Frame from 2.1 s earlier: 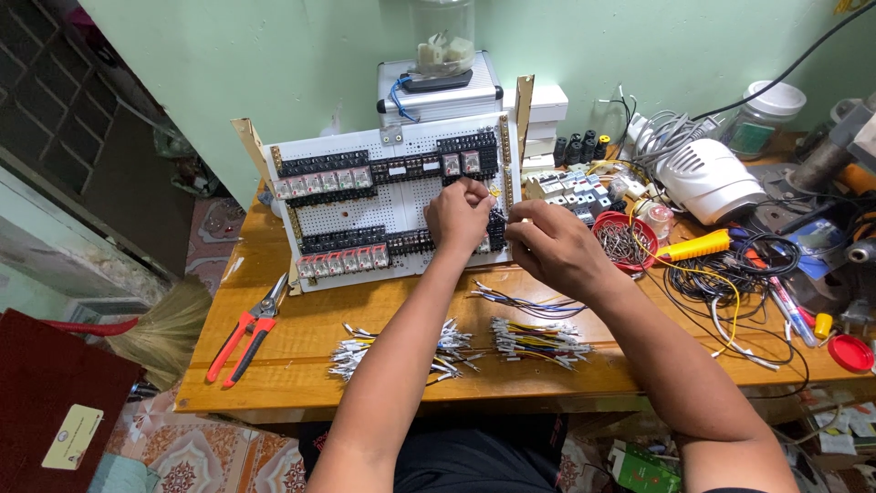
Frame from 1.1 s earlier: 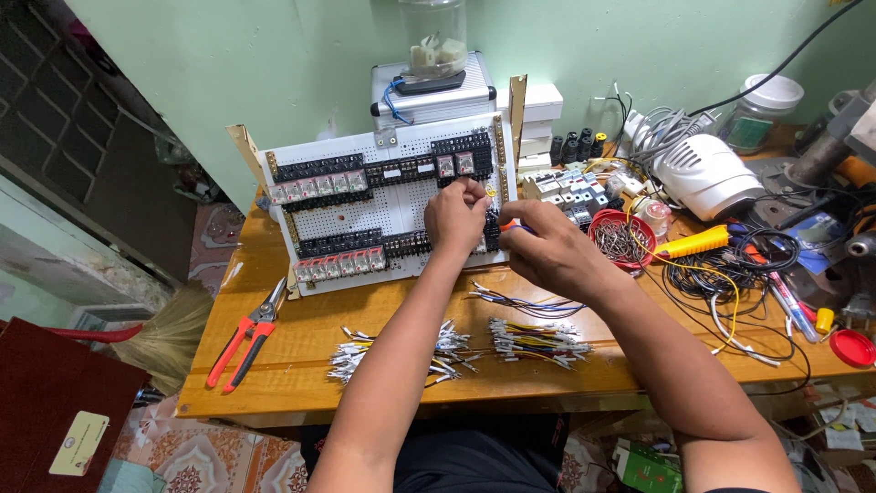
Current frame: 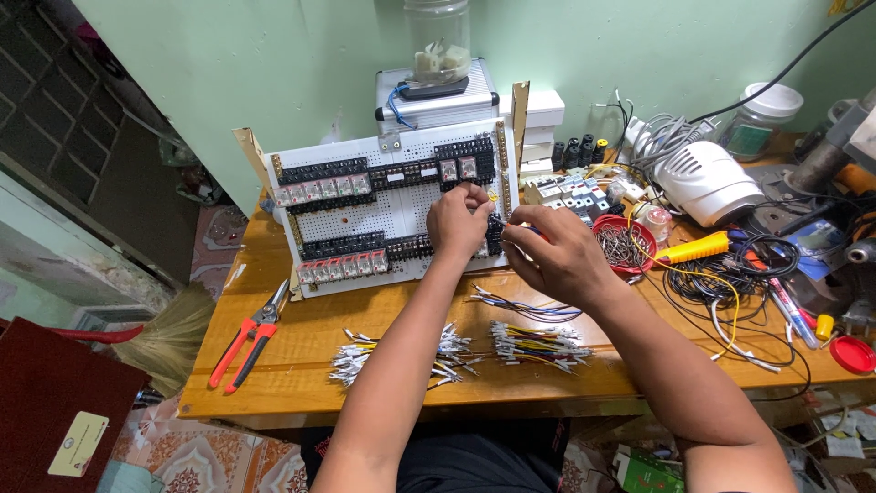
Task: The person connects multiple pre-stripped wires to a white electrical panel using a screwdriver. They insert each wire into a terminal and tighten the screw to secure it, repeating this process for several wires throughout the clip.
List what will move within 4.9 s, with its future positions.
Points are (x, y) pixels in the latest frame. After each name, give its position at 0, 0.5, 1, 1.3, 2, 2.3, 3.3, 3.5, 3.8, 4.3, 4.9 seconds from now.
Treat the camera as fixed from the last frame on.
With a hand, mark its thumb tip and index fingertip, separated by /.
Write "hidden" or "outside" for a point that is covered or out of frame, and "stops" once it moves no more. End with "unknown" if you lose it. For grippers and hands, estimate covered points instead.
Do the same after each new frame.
right hand: (507, 242)/(501, 234) (510, 243)/(503, 236) (507, 239)/(504, 236) (507, 246)/(501, 241) (539, 224)/(533, 221) (541, 223)/(537, 219) (538, 228)/(534, 223) stops

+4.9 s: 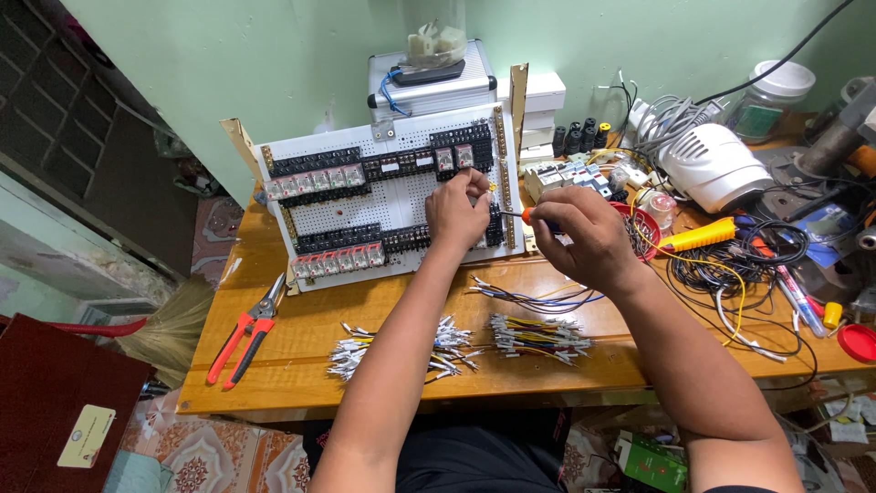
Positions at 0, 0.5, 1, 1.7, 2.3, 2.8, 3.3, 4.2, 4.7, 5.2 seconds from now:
orange and blue screwdriver: (534, 218) (535, 217) (524, 219) (517, 223) (516, 224) (514, 222) (514, 222) (518, 224) (517, 222) (517, 231)
right hand: (533, 220)/(530, 213) (533, 220)/(529, 213) (524, 228)/(518, 224) (511, 229)/(508, 227) (511, 231)/(501, 223) (503, 238)/(503, 226) (508, 238)/(505, 227) (512, 240)/(508, 225) (512, 238)/(508, 225) (510, 246)/(500, 237)

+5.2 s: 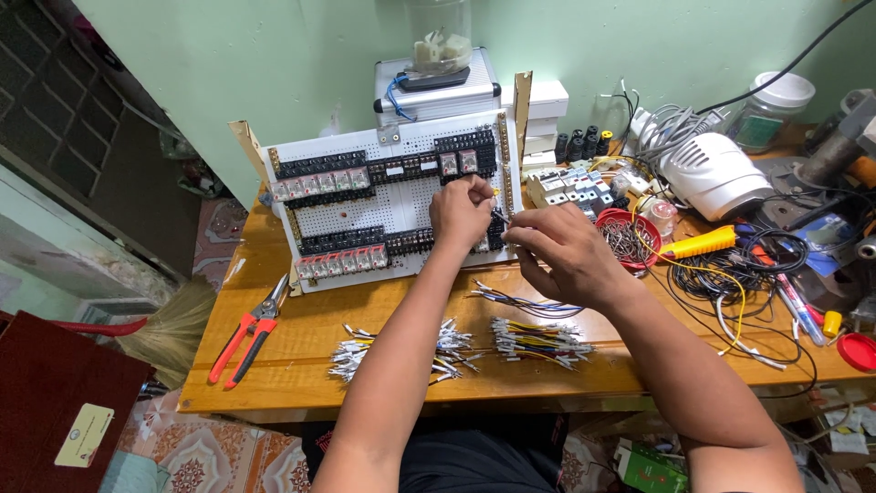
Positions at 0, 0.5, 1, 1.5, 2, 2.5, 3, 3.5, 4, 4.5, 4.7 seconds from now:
orange and blue screwdriver: (520, 233) (522, 237) (518, 238) (518, 237) (522, 237) (522, 237) (518, 233) (577, 210) (527, 202) (516, 205) (515, 205)
right hand: (513, 247)/(504, 238) (518, 250)/(502, 237) (525, 246)/(504, 234) (520, 253)/(507, 240) (527, 257)/(516, 238) (521, 258)/(519, 233) (509, 257)/(508, 225) (569, 199)/(569, 187) (513, 214)/(506, 163) (507, 219)/(498, 163) (507, 222)/(500, 165)

